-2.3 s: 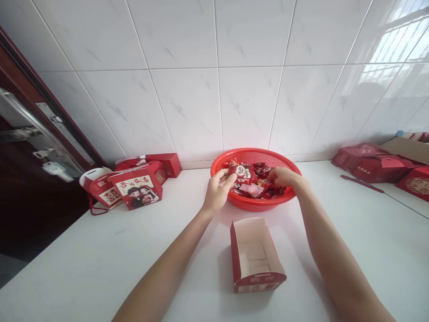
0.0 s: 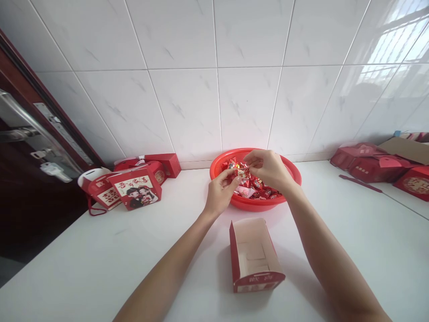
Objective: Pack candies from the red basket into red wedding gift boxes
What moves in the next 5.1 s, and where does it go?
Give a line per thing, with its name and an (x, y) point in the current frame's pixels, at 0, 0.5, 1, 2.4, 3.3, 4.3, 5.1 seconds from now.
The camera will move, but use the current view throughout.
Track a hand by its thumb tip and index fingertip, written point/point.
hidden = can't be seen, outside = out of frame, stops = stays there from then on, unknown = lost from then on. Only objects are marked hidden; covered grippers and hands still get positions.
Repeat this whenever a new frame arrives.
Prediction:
left hand: (242, 176)/(240, 171) (238, 176)/(236, 170) (239, 176)/(237, 171) (241, 177)/(238, 172) (240, 177)/(238, 172) (237, 172)/(234, 170) (235, 171)/(233, 170)
right hand: (255, 169)/(244, 164) (265, 173)/(261, 171) unknown

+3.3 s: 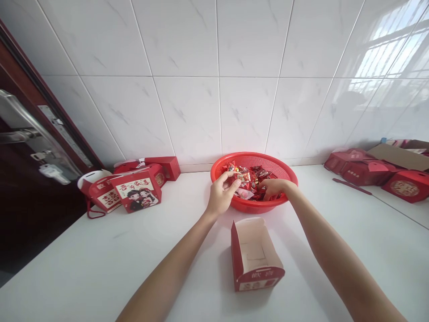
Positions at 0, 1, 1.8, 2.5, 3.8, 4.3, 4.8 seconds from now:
bunch of red and white wrapped candies: (241, 177) (236, 174) (235, 173) (232, 172) stops
large red snack packet with gold characters: hidden hidden hidden (251, 188) (250, 174) (250, 173) (249, 171)
left hand: (241, 180)/(239, 175) (238, 175)/(235, 173) (236, 174)/(234, 172) (234, 172)/(231, 172) stops
right hand: (266, 203)/(259, 196) (252, 184)/(254, 182) (252, 180)/(257, 177) (253, 183)/(254, 179) (245, 182)/(240, 165) (248, 175)/(244, 162) (242, 170)/(240, 162)

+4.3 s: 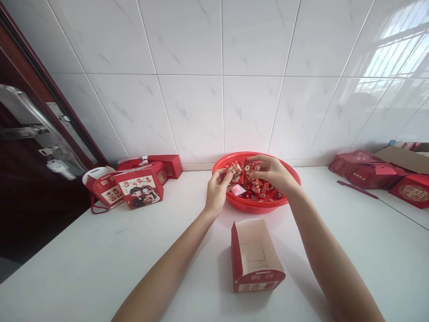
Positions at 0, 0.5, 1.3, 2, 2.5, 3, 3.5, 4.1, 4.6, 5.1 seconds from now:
bunch of red and white wrapped candies: (233, 172) (233, 172) (231, 172) (228, 169) (230, 168) (223, 170) (232, 171) (232, 172) stops
large red snack packet with gold characters: (252, 173) (250, 171) (247, 175) (249, 167) (253, 174) (252, 160) (254, 163) (251, 163) stops
left hand: (235, 171)/(231, 172) (234, 171)/(231, 173) (232, 171)/(229, 172) (229, 168)/(225, 169) (230, 168)/(225, 168) (223, 166)/(218, 167) (234, 170)/(226, 172) (235, 172)/(226, 167) (235, 172)/(226, 168) (239, 174)/(228, 168)
right hand: (249, 175)/(246, 162) (244, 169)/(242, 162) (244, 182)/(239, 169) (248, 169)/(250, 169) (248, 170)/(251, 170) (260, 153)/(264, 161) (257, 154)/(262, 161) (252, 162)/(254, 159) stops

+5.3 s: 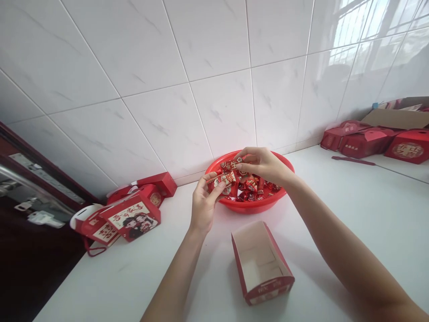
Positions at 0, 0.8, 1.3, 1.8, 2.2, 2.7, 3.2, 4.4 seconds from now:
bunch of red and white wrapped candies: (224, 182) (218, 182) (221, 195) (228, 300) (216, 300) (220, 225) (212, 240) (211, 260)
large red snack packet with gold characters: (232, 166) (226, 168) (235, 176) (241, 233) (262, 251) (248, 279) stops
left hand: (227, 181)/(217, 175) (226, 179)/(216, 172) (227, 196)/(222, 174) (240, 301)/(261, 294) (230, 306)/(246, 304) (226, 227)/(232, 209) (222, 242)/(228, 229) (227, 263)/(233, 263)
right hand: (234, 166)/(236, 165) (229, 178)/(226, 168) (245, 181)/(235, 173) (253, 234)/(257, 230) (265, 253)/(260, 252) (232, 224)/(234, 222) (252, 246)/(247, 248) (258, 221)/(264, 221)

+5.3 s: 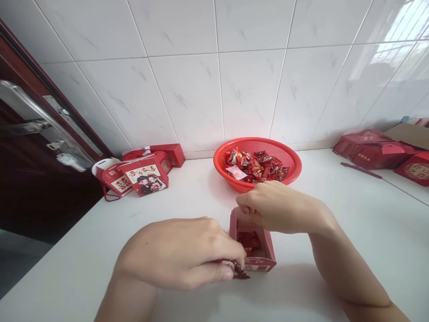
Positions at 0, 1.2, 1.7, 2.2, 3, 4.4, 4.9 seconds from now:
red gift box with folding flaps: (253, 243) (252, 243) (248, 244) (253, 243) (243, 233) (246, 237) (246, 236)
bunch of red and white wrapped candies: (235, 268) (249, 223) (244, 236) (244, 239) (244, 239) hidden hidden
left hand: (234, 273)/(240, 294) (242, 229)/(245, 231) (229, 236)/(237, 233) (227, 239)/(243, 224) (226, 222)/(234, 210) (252, 242)/(250, 221) (249, 251)/(243, 221)
right hand: (248, 210)/(262, 216) (254, 216)/(246, 226) (249, 220)/(241, 237) (251, 213)/(262, 221) (257, 212)/(256, 213) (259, 214)/(251, 213) (260, 221)/(250, 218)

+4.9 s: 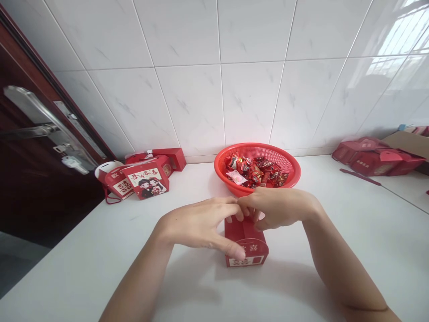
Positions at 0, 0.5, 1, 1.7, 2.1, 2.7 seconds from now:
left hand: (248, 255)/(243, 226) (235, 234)/(240, 222) (233, 237)/(235, 231) (233, 237)/(231, 232) (237, 261)/(231, 235) (251, 256)/(235, 239)
right hand: (259, 226)/(249, 223) (259, 219)/(254, 216) (256, 227)/(249, 222) (252, 228)/(248, 225) (251, 228)/(245, 223) (254, 241)/(247, 220)

